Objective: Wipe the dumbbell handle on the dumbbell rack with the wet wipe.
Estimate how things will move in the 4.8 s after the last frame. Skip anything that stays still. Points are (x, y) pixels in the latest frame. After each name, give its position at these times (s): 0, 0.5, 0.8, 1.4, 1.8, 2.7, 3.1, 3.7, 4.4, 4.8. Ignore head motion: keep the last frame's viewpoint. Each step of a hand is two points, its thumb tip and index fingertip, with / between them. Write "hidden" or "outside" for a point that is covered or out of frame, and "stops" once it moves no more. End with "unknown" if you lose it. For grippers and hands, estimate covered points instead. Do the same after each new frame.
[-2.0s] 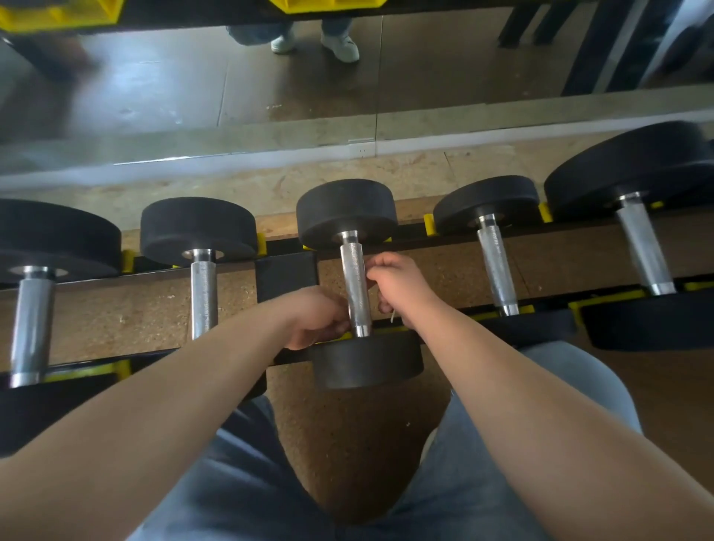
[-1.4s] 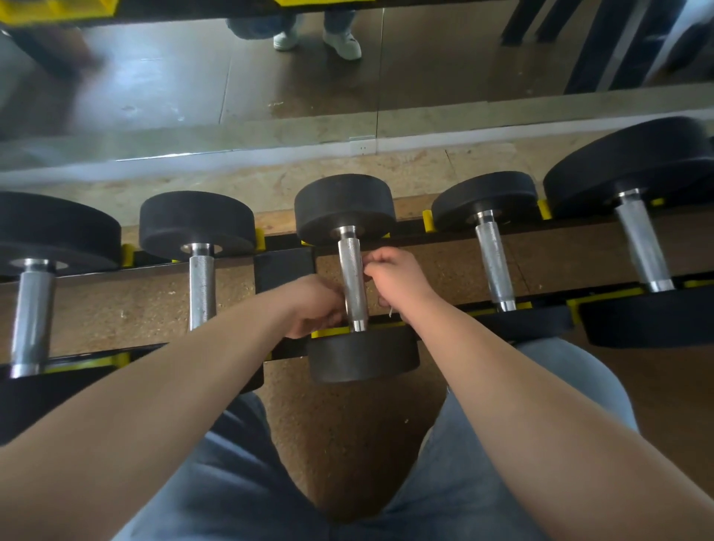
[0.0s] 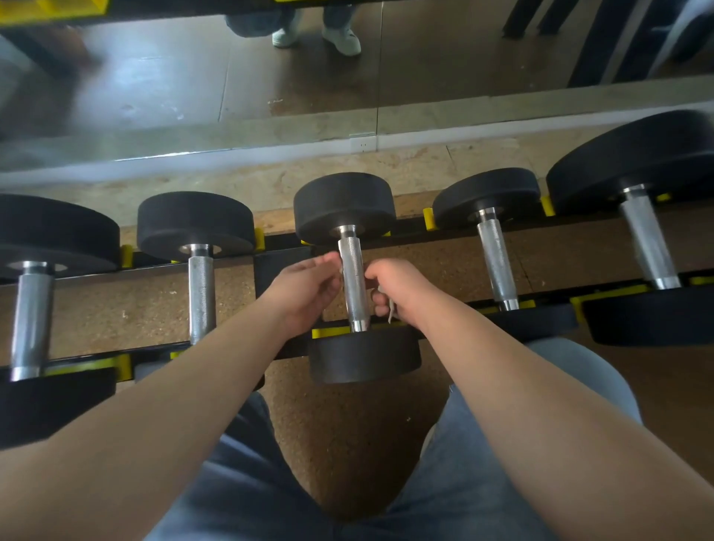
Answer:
small white wet wipe: (338, 263) (339, 287) (334, 239) (355, 256) (354, 290) (353, 289) (353, 313) (343, 281) (334, 268) (329, 261)
left hand: (339, 261)/(345, 259) (342, 287)/(346, 288) (336, 243)/(343, 245) (352, 251)/(355, 253) (350, 278)/(356, 278) (353, 275)/(348, 274) (354, 296)/(345, 298) (340, 279)/(339, 275) (340, 261)/(347, 255) (320, 266)/(325, 259)
right hand: (368, 274)/(361, 276) (367, 269)/(360, 270) (368, 269)/(359, 262) (366, 271)/(359, 274) (368, 268)/(359, 268) (367, 269)/(362, 261) (368, 268)/(359, 263) (367, 269)/(357, 263) (379, 263)/(361, 247) (376, 262)/(347, 234)

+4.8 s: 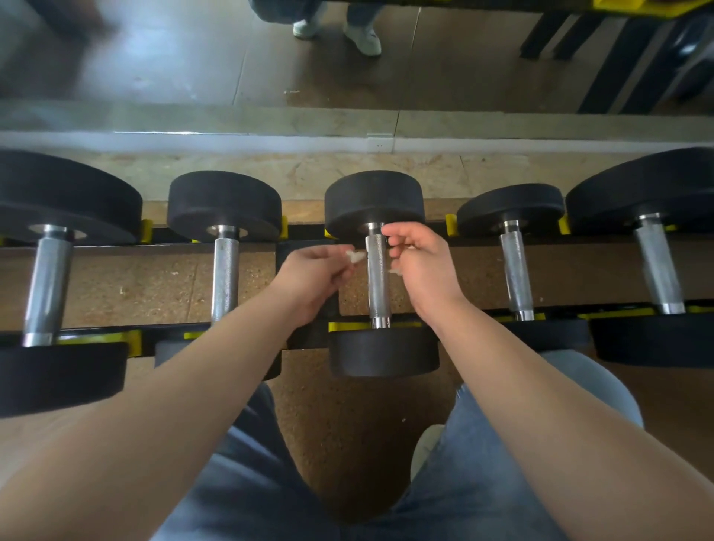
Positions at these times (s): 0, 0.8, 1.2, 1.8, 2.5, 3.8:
small white wet wipe: (356, 255) (207, 253) (214, 251) (219, 263) hidden hidden
left hand: (347, 260)/(352, 254) (205, 247)/(205, 248) (205, 257)/(211, 248) (206, 266)/(216, 250) (189, 276)/(213, 251) (190, 298)/(210, 263)
right hand: (404, 261)/(380, 231) (209, 260)/(201, 248) (214, 249)/(218, 251) (224, 267)/(222, 269) (227, 308)/(230, 315) (232, 310)/(229, 307)

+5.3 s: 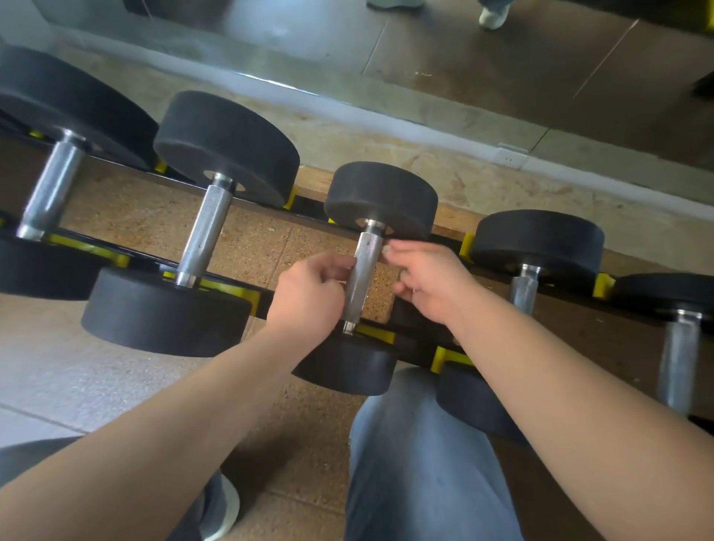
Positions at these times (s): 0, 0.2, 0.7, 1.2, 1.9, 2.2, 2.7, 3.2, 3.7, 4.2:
small white wet wipe: (386, 251) (382, 262) (371, 290) (370, 272) (368, 244) (367, 248) (364, 255) (355, 255) (346, 254) (358, 250)
left hand: (324, 287)/(357, 261) (327, 288)/(358, 264) (329, 282)/(354, 260) (329, 283)/(355, 261) (329, 282)/(354, 260) (326, 286)/(355, 263) (319, 287)/(349, 260) (318, 292)/(345, 265) (341, 262)/(350, 254) (357, 240)/(358, 244)
right hand: (382, 252)/(383, 243) (373, 320)/(365, 315) (370, 290)/(372, 285) (366, 303)/(361, 301) (374, 237)/(370, 235) (358, 319)/(349, 318) (371, 260)/(363, 241) (357, 291)/(347, 298) (346, 253)/(345, 246) (369, 272)/(371, 259)

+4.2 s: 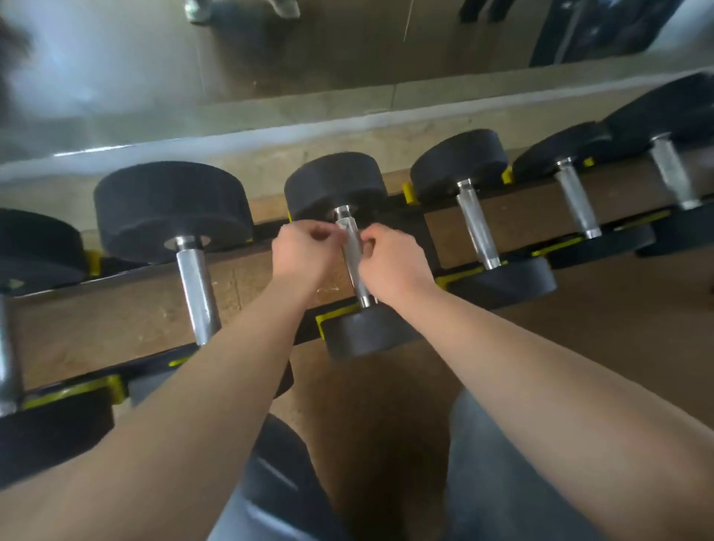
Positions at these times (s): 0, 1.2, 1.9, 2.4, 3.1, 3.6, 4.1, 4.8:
small white wet wipe: (344, 235) (345, 264) (333, 222) hidden hidden hidden hidden (338, 265)
left hand: (338, 228)/(341, 231) (345, 263)/(348, 270) (332, 241)/(344, 238) (344, 268)/(345, 265) (344, 276)/(349, 269) (341, 251)/(350, 244) (344, 247)/(352, 241) (342, 270)/(346, 269)
right hand: (366, 245)/(358, 236) (380, 246)/(368, 247) (372, 247)/(366, 247) (374, 249)/(366, 249) (370, 253)/(364, 249) (375, 235)/(362, 237) (385, 219)/(373, 217) (378, 234)/(363, 233)

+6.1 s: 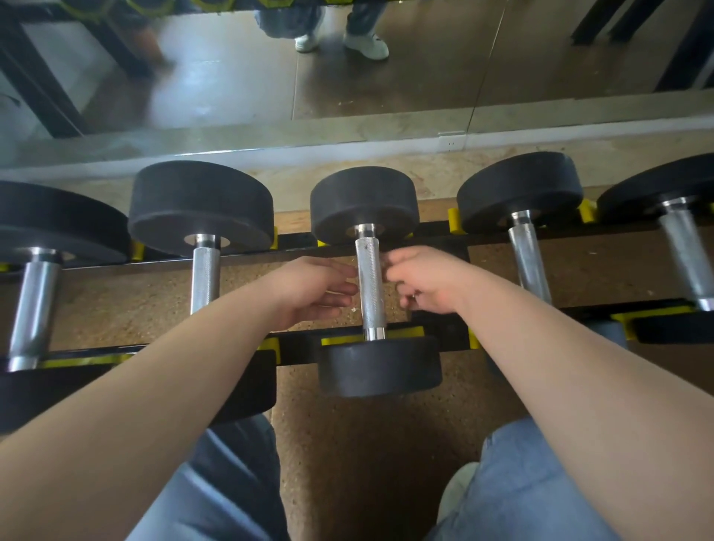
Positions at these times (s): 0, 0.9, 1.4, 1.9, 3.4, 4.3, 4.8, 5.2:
small white wet wipe: hidden hidden hidden (389, 267) (266, 275) (200, 288) (197, 267) (201, 277)
left hand: (346, 276)/(358, 274) (346, 281)/(357, 281) (333, 273)/(350, 272) (349, 281)/(361, 278) (265, 273)/(265, 264) (197, 291)/(194, 295) (171, 280)/(201, 265) (180, 284)/(194, 270)
right hand: (388, 282)/(371, 270) (386, 266)/(364, 250) (387, 270)/(360, 254) (393, 282)/(388, 274) (271, 270)/(260, 257) (200, 287)/(196, 288) (173, 266)/(186, 250) (190, 307)/(193, 307)

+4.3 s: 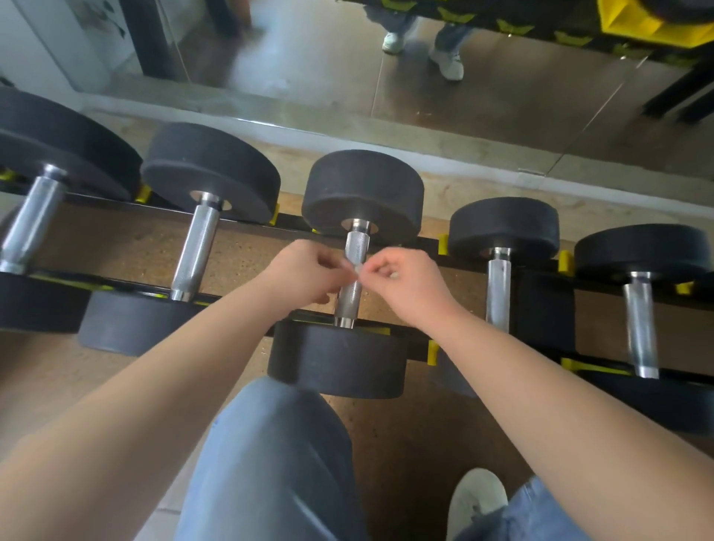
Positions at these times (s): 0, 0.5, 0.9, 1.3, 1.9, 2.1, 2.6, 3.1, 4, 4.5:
small white wet wipe: (358, 270) (364, 251) (364, 260) (365, 269) (365, 283) (371, 237) (371, 248) (362, 260) (364, 297) hidden
left hand: (352, 271)/(349, 275) (332, 255)/(363, 249) (330, 260)/(346, 251) (323, 265)/(345, 254) (327, 263)/(346, 252) (328, 264)/(345, 254) stops
right hand: (359, 269)/(359, 270) (347, 245)/(353, 233) (352, 285)/(349, 285) (346, 309)/(339, 307) (361, 278)/(363, 279) (370, 241)/(367, 235) (368, 255)/(365, 244) (363, 253)/(361, 251) (357, 292)/(356, 296) (366, 267)/(360, 267)

